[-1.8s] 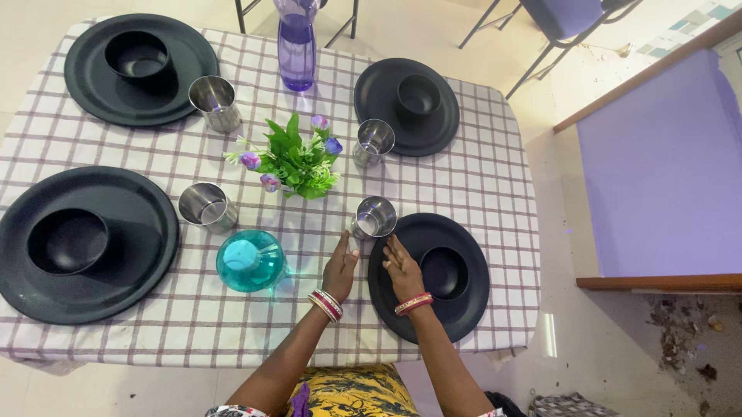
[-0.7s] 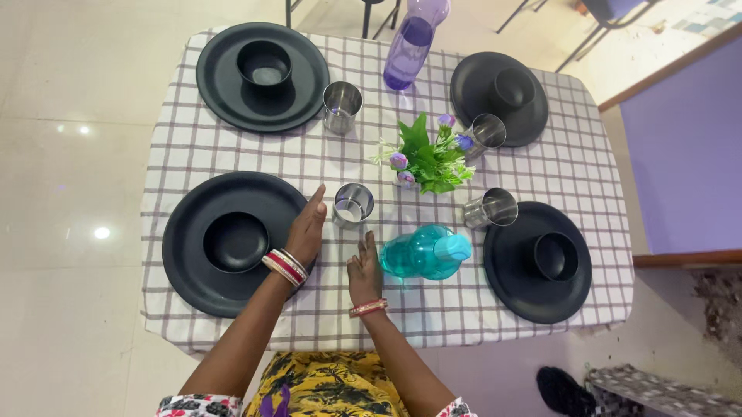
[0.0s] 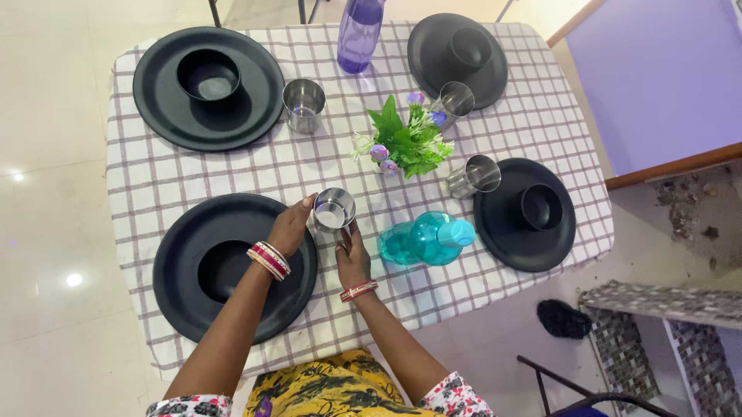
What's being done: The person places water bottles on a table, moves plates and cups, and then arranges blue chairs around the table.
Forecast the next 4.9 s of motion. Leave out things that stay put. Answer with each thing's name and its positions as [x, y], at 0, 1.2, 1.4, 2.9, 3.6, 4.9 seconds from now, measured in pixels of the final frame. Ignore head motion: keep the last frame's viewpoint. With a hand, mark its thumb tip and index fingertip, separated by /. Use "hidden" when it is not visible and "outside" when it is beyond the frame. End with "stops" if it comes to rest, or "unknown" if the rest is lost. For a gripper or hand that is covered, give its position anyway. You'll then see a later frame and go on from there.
left hand: [308, 198]/[315, 195] [288, 164]/[291, 156] [288, 134]/[282, 121] [283, 123]/[285, 116] [303, 224]/[293, 186] outside
right hand: [339, 248]/[353, 216] [359, 209]/[362, 188] [353, 179]/[353, 159] [324, 145]/[337, 115] [333, 222]/[335, 188] outside

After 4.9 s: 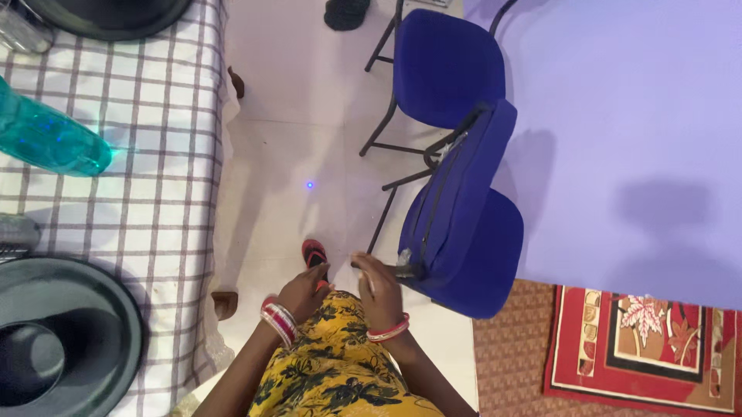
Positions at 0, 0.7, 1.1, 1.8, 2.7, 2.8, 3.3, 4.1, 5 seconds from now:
blue padded chair: [461, 237] [499, 231] [499, 210] [477, 229] [454, 326] [446, 331] [409, 389] [428, 380] [444, 341]
left hand: [333, 287]/[326, 264] [480, 133]/[475, 107] [491, 120]/[497, 117] [432, 164]/[440, 146] [375, 301]/[393, 264] [369, 312]/[385, 275] outside/[356, 402] outside [474, 388]/[451, 383]
right hand: [364, 274]/[360, 256] [424, 255]/[468, 237] [421, 257]/[467, 245] [416, 325]/[455, 300] [448, 399]/[472, 363] [453, 409]/[472, 369] outside/[491, 391] [507, 286]/[497, 272] [494, 256]/[480, 252]

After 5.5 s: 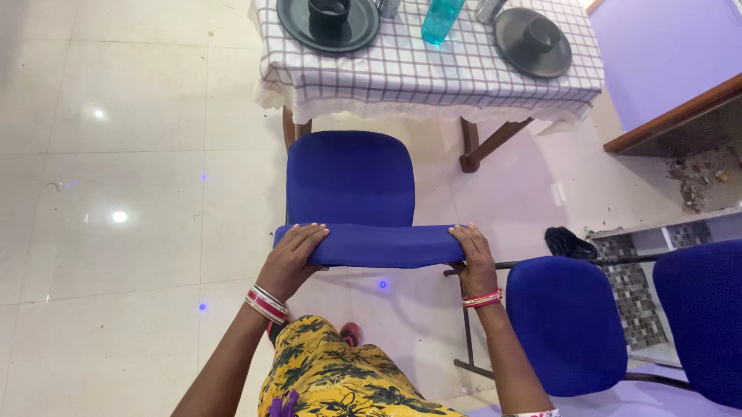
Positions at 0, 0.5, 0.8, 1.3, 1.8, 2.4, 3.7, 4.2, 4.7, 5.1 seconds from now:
blue padded chair: [352, 203] [349, 198] [349, 197] [344, 198] [331, 196] [333, 193] [332, 196] [334, 194] [332, 194] [315, 198]
left hand: [325, 268]/[326, 229] [324, 267]/[323, 228] [322, 265]/[324, 226] [318, 267]/[318, 230] [293, 255]/[293, 217] [316, 259]/[307, 213] [319, 260]/[306, 220] [314, 259]/[305, 217] [316, 260]/[304, 217] [309, 262]/[295, 223]
right hand: [445, 264]/[450, 228] [441, 256]/[447, 224] [440, 254]/[448, 222] [438, 252]/[443, 220] [414, 245]/[421, 214] [399, 251]/[411, 211] [400, 251]/[408, 213] [397, 252]/[405, 214] [396, 251]/[407, 211] [388, 249]/[409, 212]

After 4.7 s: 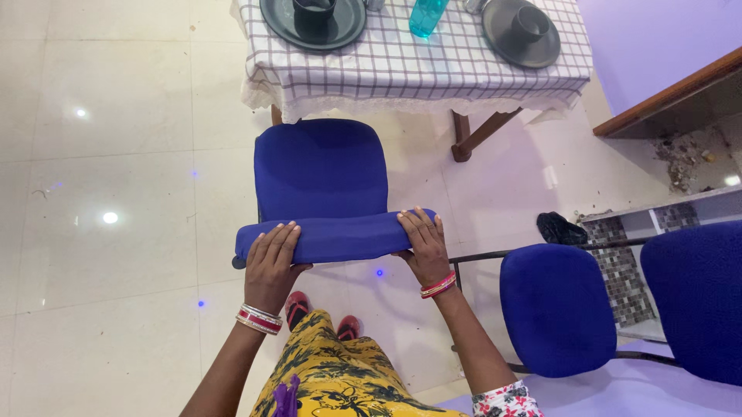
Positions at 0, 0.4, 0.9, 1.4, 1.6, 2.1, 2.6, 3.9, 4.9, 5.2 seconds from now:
blue padded chair: [325, 193] [308, 198] [286, 193] stops
blue padded chair: [586, 307] [586, 307] [586, 307] [586, 307] [586, 307] [586, 307] [607, 318] [589, 307] [559, 223] [548, 226]
left hand: [313, 268]/[299, 227] [306, 271]/[290, 234] [454, 275]/[458, 244] [499, 246]/[501, 227] [482, 204]/[489, 190] [623, 185]/[644, 182] outside outside [696, 280]/[713, 264] [677, 290]/[686, 272]
right hand: [391, 255]/[400, 215] [383, 253]/[402, 217] [470, 287]/[486, 256] [543, 281]/[554, 270] [552, 279]/[562, 279] [705, 242]/[729, 267] outside outside [731, 243]/[723, 224] [729, 248]/[720, 228]

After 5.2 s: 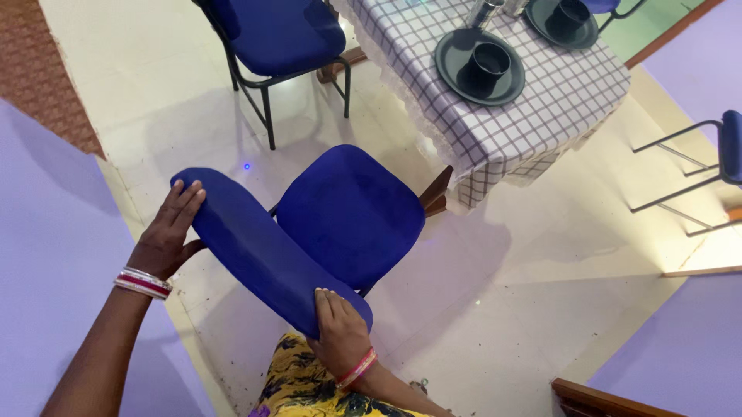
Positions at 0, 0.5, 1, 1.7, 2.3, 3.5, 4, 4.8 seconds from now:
blue padded chair: [322, 232] [321, 232] [323, 218] [336, 163] [337, 155] [327, 139] [329, 135] [324, 145]
left hand: [211, 250]/[208, 193] [217, 247]/[212, 197] [223, 218]/[217, 174] [248, 126]/[251, 77] [240, 118]/[255, 83] [235, 94]/[247, 55] [238, 81]/[248, 49] [223, 92]/[232, 60]
right hand: [311, 340]/[322, 291] [308, 339]/[339, 290] [305, 311]/[327, 281] [304, 209]/[330, 186] [298, 205]/[325, 179] [283, 175]/[312, 155] [277, 166]/[310, 150] [265, 175]/[298, 158]

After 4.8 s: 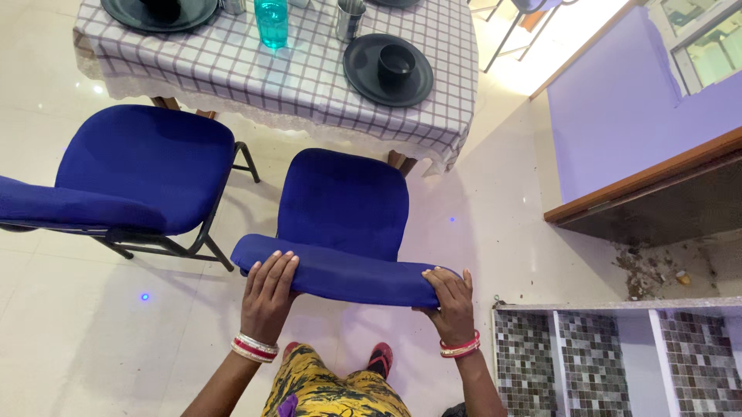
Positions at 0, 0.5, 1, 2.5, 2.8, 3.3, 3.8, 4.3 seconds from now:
blue padded chair: [343, 229] [342, 219] [342, 220] [265, 245] [265, 245] [265, 245] hidden hidden
left hand: [303, 284]/[295, 254] [305, 277]/[297, 243] [314, 276]/[301, 242] [492, 277]/[485, 260] [495, 231]/[485, 219] [516, 151]/[507, 143] [529, 102]/[519, 95] [496, 77]/[484, 77]
right hand: [409, 305]/[425, 270] [410, 296]/[424, 259] [413, 298]/[425, 257] [510, 280]/[508, 265] [529, 252]/[527, 244] [558, 194]/[556, 193] [575, 101]/[572, 99] [577, 61]/[577, 59]

